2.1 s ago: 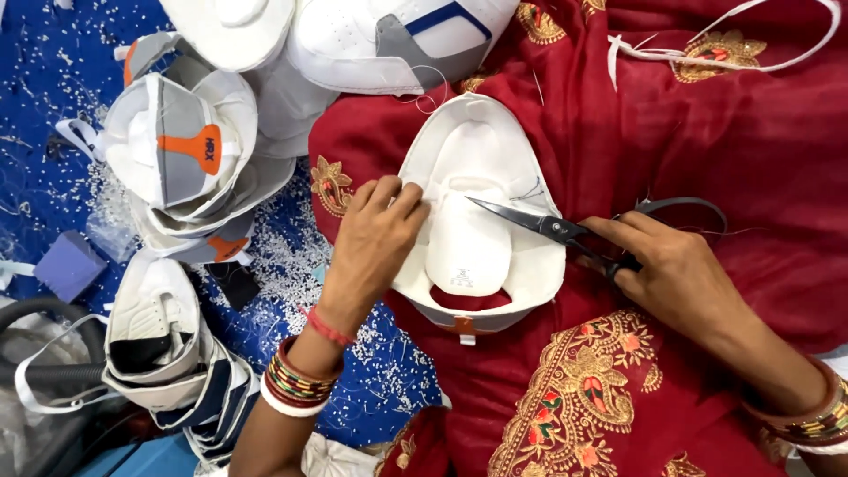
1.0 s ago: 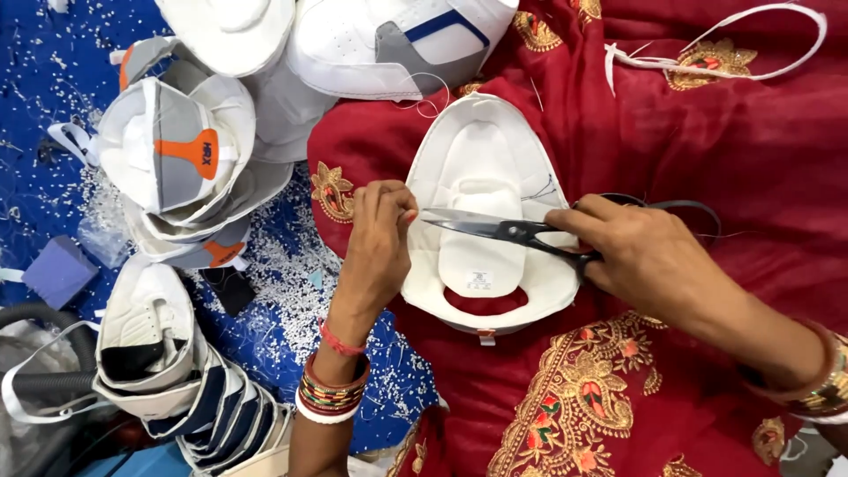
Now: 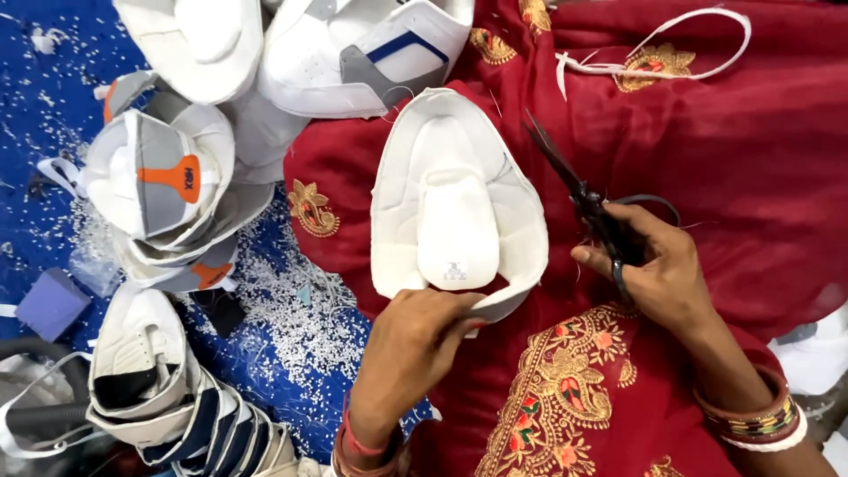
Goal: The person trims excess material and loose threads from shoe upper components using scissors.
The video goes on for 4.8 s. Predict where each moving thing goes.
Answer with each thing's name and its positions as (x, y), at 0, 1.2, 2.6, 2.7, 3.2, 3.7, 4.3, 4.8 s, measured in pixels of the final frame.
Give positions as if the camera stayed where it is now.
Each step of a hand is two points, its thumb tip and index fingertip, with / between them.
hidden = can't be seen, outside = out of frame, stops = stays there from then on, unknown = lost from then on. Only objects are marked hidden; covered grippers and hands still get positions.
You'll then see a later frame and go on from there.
black-handled scissors: (587, 201) (555, 119) (599, 131) (599, 132) (587, 166) (600, 154) (608, 112) (685, 128)
white and grey shoe upper: (457, 212) (410, 173) (460, 171) (460, 170) (440, 190) (446, 188) (481, 232) (526, 178)
left hand: (475, 325)/(477, 298) (387, 275)/(344, 219) (447, 296)/(386, 243) (444, 295)/(383, 242) (424, 300)/(374, 234) (429, 300)/(371, 239) (428, 292)/(391, 305) (337, 229)/(292, 197)
right hand: (581, 255)/(591, 210) (532, 181)/(528, 167) (554, 229)/(570, 172) (552, 231)/(571, 174) (539, 255)/(566, 204) (551, 240)/(570, 191) (594, 197)/(573, 169) (636, 198)/(645, 156)

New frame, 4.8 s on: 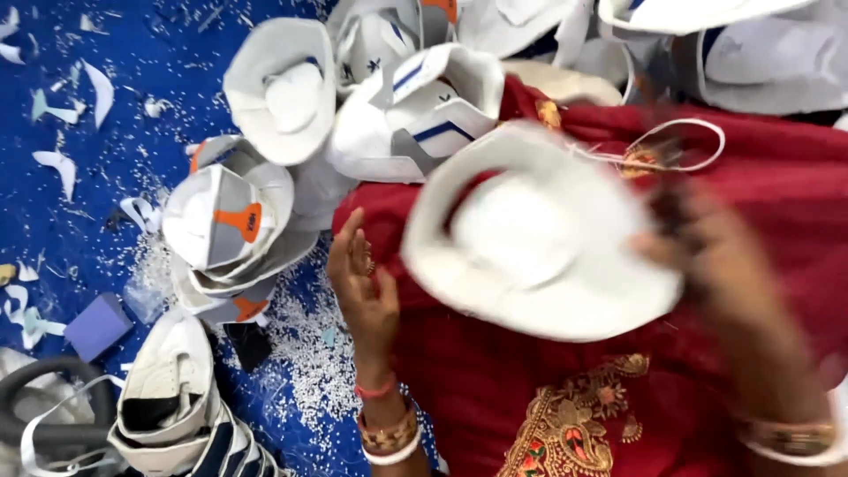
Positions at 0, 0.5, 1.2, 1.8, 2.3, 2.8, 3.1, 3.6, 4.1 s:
black-handled scissors: (666, 199) (649, 224) (628, 255) (638, 292) (637, 311) (626, 316) (609, 319) (569, 305) (562, 299)
white and grey shoe upper: (415, 117) (419, 118) (512, 316) (529, 318) (512, 344) (514, 354) (507, 329) (500, 327) (500, 327)
left hand: (383, 258)/(355, 227) (496, 116)/(475, 101) (510, 354)/(505, 329) (508, 257)/(511, 227) (488, 252)/(489, 250) (489, 290)/(526, 267) (468, 258)/(489, 231) (438, 262)/(481, 235) (388, 270)/(449, 238)

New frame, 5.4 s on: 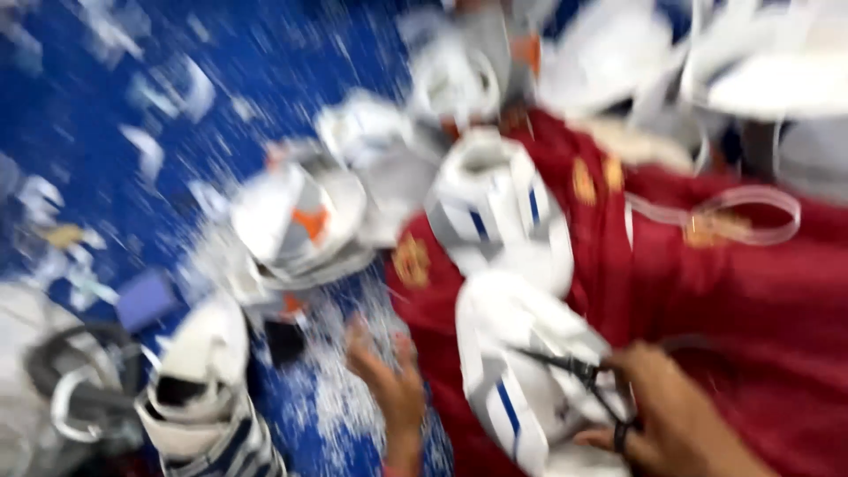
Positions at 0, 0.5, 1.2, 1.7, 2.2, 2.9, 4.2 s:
black-handled scissors: (580, 368) (546, 219) (728, 282) (683, 348) (706, 394) (687, 380) (722, 376)
white and grey shoe upper: (537, 371) (504, 247) (569, 293) (611, 351) (608, 343) (613, 342) (598, 338)
right hand: (609, 426)/(604, 361) (567, 316)/(563, 297) (650, 336)/(652, 303) (684, 393)/(691, 350) (755, 471)/(744, 395) (741, 449)/(722, 378) (717, 434)/(736, 388)

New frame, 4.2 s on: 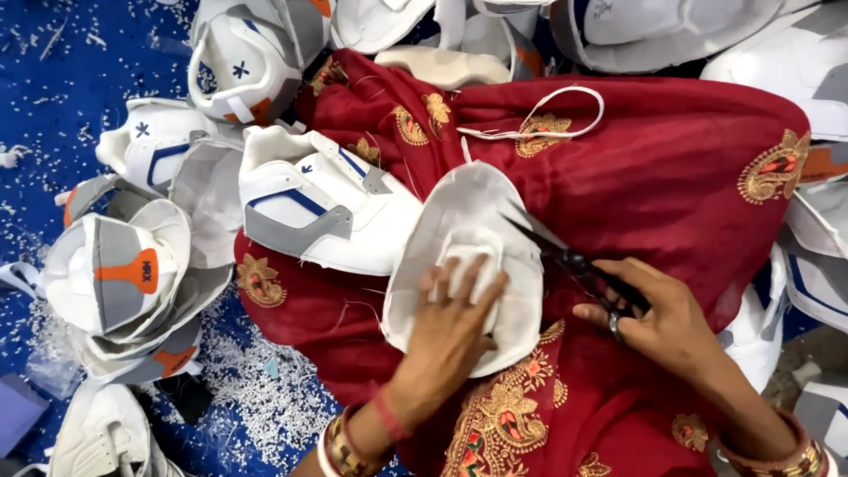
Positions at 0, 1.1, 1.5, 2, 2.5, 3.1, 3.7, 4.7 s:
black-handled scissors: (575, 262) (565, 312) (586, 287) (673, 241) (548, 198) (525, 195) (536, 210) (542, 217)
white and grey shoe upper: (464, 272) (466, 272) (469, 268) (413, 219) (422, 229) (429, 249) (421, 248) (430, 249)
left hand: (490, 338)/(491, 268) (456, 308)/(454, 282) (496, 353)/(481, 319) (414, 320)/(415, 289) (395, 307)/(404, 262) (350, 305)/(369, 268) (396, 334)/(357, 276) (408, 332)/(370, 283)
right hand: (581, 316)/(589, 268) (586, 364)/(580, 321) (580, 341)/(588, 301) (626, 300)/(632, 268) (536, 261)/(512, 241) (533, 242)/(510, 240) (512, 289)/(518, 238) (515, 288)/(523, 240)

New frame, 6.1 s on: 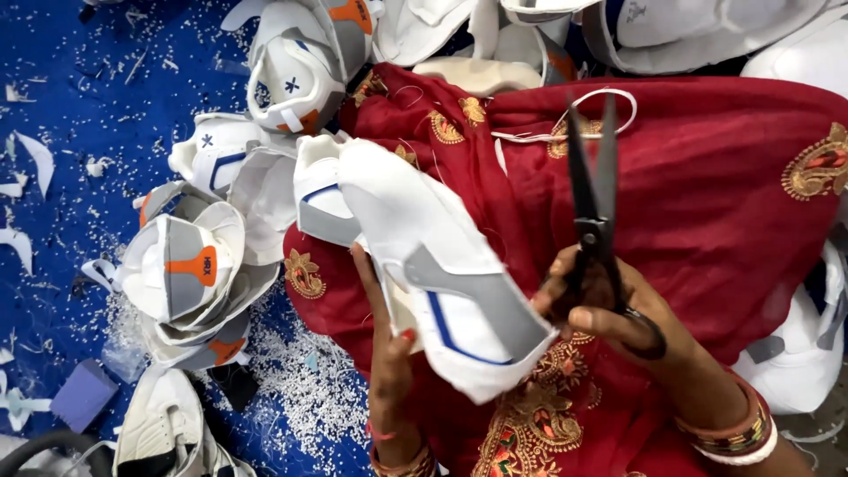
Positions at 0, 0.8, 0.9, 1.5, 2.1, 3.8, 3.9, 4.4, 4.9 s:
black-handled scissors: (595, 235) (552, 246) (550, 246) (540, 242) (559, 224) hidden (728, 194) (543, 233) (504, 297)
white and grey shoe upper: (444, 272) (384, 249) (383, 251) (370, 265) (396, 283) hidden hidden hidden hidden
white and grey shoe upper: (322, 192) (322, 192) (322, 192) (322, 192) (322, 192) (351, 230) (366, 280) (370, 289) (388, 292)
left hand: (438, 322)/(363, 240) (379, 280)/(484, 279) (377, 286)/(483, 279) (363, 297)/(458, 270) (413, 324)/(416, 252) (311, 323)/(312, 282) (356, 375)/(334, 333) (414, 354)/(393, 340) (363, 272)/(379, 242)
right hand: (569, 315)/(555, 266) (539, 309)/(530, 270) (538, 309)/(530, 271) (529, 301)/(523, 264) (545, 281)/(540, 248) unknown

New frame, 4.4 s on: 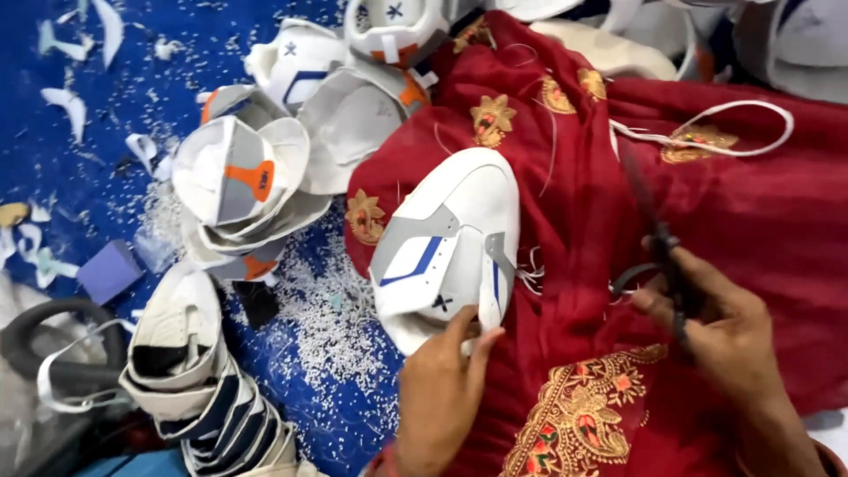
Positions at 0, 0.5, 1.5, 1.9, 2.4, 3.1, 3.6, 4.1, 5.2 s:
black-handled scissors: (661, 246) (592, 300) (549, 278) (531, 269) (552, 268) (521, 271) (530, 277) (526, 282) (516, 274)
white and grey shoe upper: (448, 252) (470, 259) (463, 259) (462, 261) (455, 261) (428, 256) stops
left hand: (488, 332)/(466, 312) (456, 235)/(482, 208) (464, 213)/(467, 201) (457, 208)/(460, 198) (343, 265)/(315, 256) (492, 367)/(486, 322) (451, 246)/(420, 220) (437, 235)/(431, 227) (429, 227)/(422, 223)
right hand: (650, 303)/(662, 247) (605, 347)/(608, 289) (587, 324)/(563, 267) (577, 316)/(546, 255) (555, 322)/(565, 275) (537, 313)/(535, 268) (560, 316)/(550, 272) (574, 326)/(545, 276) (563, 308)/(534, 260)

